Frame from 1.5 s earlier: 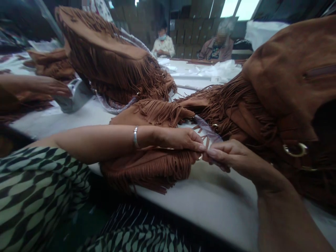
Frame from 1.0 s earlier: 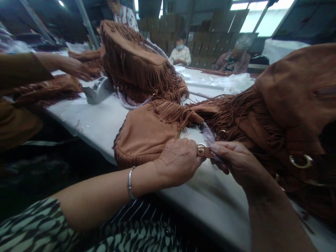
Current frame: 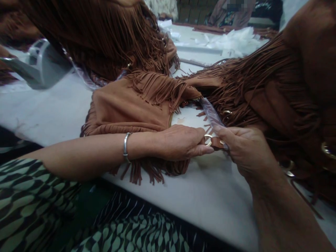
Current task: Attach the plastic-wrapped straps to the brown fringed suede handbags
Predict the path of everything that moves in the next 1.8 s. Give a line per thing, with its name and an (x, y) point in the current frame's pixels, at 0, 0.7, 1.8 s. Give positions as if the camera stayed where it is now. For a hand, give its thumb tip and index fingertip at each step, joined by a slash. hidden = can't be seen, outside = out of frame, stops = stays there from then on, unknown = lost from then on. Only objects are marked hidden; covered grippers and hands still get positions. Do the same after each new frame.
plastic-wrapped brown strap: (216, 122) (220, 120) (230, 130)
left hand: (213, 151)/(198, 144) (206, 152)/(197, 143) (201, 171)/(196, 158)
right hand: (212, 127)/(216, 145) (213, 127)/(214, 147) (227, 151)/(231, 163)

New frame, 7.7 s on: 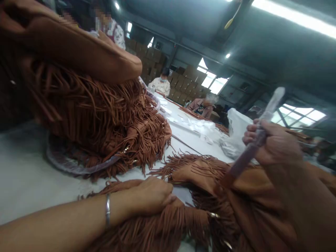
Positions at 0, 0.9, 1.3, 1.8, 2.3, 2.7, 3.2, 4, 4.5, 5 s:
brown fringed suede handbag: (147, 228) hidden hidden hidden hidden outside outside hidden hidden hidden
plastic-wrapped brown strap: (256, 140) hidden hidden hidden hidden outside outside hidden outside outside

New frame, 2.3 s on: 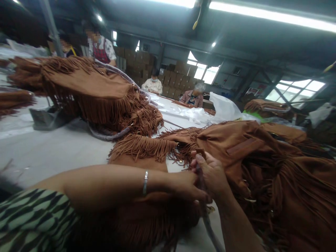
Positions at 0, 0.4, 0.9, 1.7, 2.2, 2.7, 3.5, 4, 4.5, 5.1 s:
brown fringed suede handbag: (142, 196) (143, 187) (143, 198) (144, 201) (139, 186) (137, 188) (133, 194) (131, 193) stops
plastic-wrapped brown strap: (204, 206) (182, 174) (178, 174) (207, 197) (192, 184) (193, 189) (206, 186) (192, 181) (186, 185) (199, 182)
left hand: (214, 193)/(203, 192) (178, 139)/(172, 140) (181, 148)/(181, 146) (184, 164)/(185, 154) (178, 159)/(182, 152) (175, 159)/(183, 152) (171, 159)/(183, 154) (164, 158)/(169, 148) (171, 160)/(175, 154) (172, 160)/(174, 156)
right hand: (194, 153)/(190, 154) (178, 166)/(179, 174) (177, 172)/(178, 178) (200, 159)/(197, 163) (185, 162)/(182, 170) (183, 164)/(181, 173) (185, 159)/(192, 171) (182, 151)/(184, 160) (176, 153)/(179, 160) (177, 153)/(184, 161)

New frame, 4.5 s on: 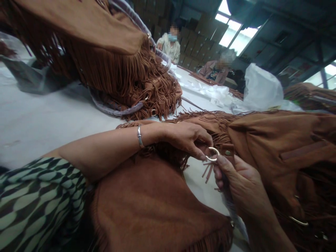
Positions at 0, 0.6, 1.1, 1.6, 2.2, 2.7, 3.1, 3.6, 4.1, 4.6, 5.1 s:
brown fringed suede handbag: (147, 203) (148, 204) (150, 204) (148, 201) (155, 155) (156, 144) (162, 139) (163, 139) (168, 139) (157, 187) (150, 191)
plastic-wrapped brown strap: (232, 206) (261, 212) (236, 207) (231, 207) (222, 165) (227, 152) (230, 158) (226, 158) (226, 158) (227, 192) (223, 192)
left hand: (204, 160)/(208, 151) (208, 162)/(209, 156) (211, 155)/(219, 145) (212, 154)/(219, 144) (215, 149)/(219, 140) (216, 152)/(221, 141) (213, 154)/(225, 148) (214, 157)/(225, 154) (226, 162)/(224, 154) (214, 147)/(214, 136) (213, 152)/(216, 138)
right hand: (216, 154)/(214, 162) (218, 155)/(222, 164) (226, 149)/(221, 157) (223, 152)/(217, 160) (221, 139)/(213, 144) (225, 139)/(213, 147) (226, 147)/(214, 152) (222, 151)/(210, 154) (220, 150)/(209, 153) (222, 144)/(214, 149) (213, 146)/(211, 148)

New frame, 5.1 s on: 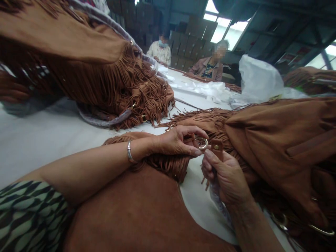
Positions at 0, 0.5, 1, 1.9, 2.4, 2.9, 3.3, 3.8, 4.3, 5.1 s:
brown fringed suede handbag: (134, 210) (134, 217) (135, 218) (139, 223) (137, 227) (141, 228) (141, 225) (140, 222) (140, 226) (143, 229)
plastic-wrapped brown strap: (220, 203) (219, 206) (232, 208) (249, 230) (249, 231) (246, 232) (244, 232) (232, 216) (250, 240) (239, 233)
left hand: (204, 156)/(207, 139) (204, 158)/(209, 140) (208, 158)/(200, 147) (207, 169)/(205, 156) (204, 166)/(199, 160) (203, 173)/(205, 166) (201, 167)/(203, 158) (199, 165)/(201, 158) (200, 173)/(196, 162) (191, 182)/(196, 180)
right hand: (204, 149)/(205, 150) (207, 148)/(209, 153) (217, 150)/(213, 152) (218, 179)/(209, 187) (214, 186)/(207, 196) (208, 184)/(205, 197) (207, 178)/(208, 194) (206, 174)/(204, 186) (211, 176)/(212, 192) (205, 178)/(212, 193)

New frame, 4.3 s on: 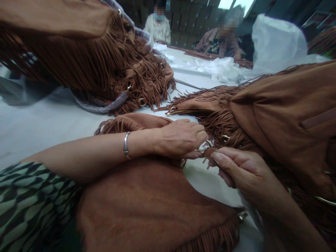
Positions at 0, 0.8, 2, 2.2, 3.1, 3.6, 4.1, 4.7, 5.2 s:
brown fringed suede handbag: (144, 200) (147, 202) (144, 188) (141, 188) (170, 215) (170, 215) (170, 215) (161, 192) (172, 212)
plastic-wrapped brown strap: (251, 209) (239, 203) (293, 198) (264, 186) (258, 155) (261, 157) (277, 171) (328, 217) (288, 185)
left hand: (201, 151)/(198, 142) (192, 161)/(197, 158) (231, 108)/(212, 113) (232, 117)/(221, 116) (243, 169)/(253, 181) (231, 171)/(237, 178) (238, 182)/(241, 184) outside/(248, 242) (296, 219)/(262, 189)
right hand: (212, 152)/(213, 168) (205, 154)/(213, 169) (262, 163)/(263, 168) (255, 140)/(257, 146) unknown

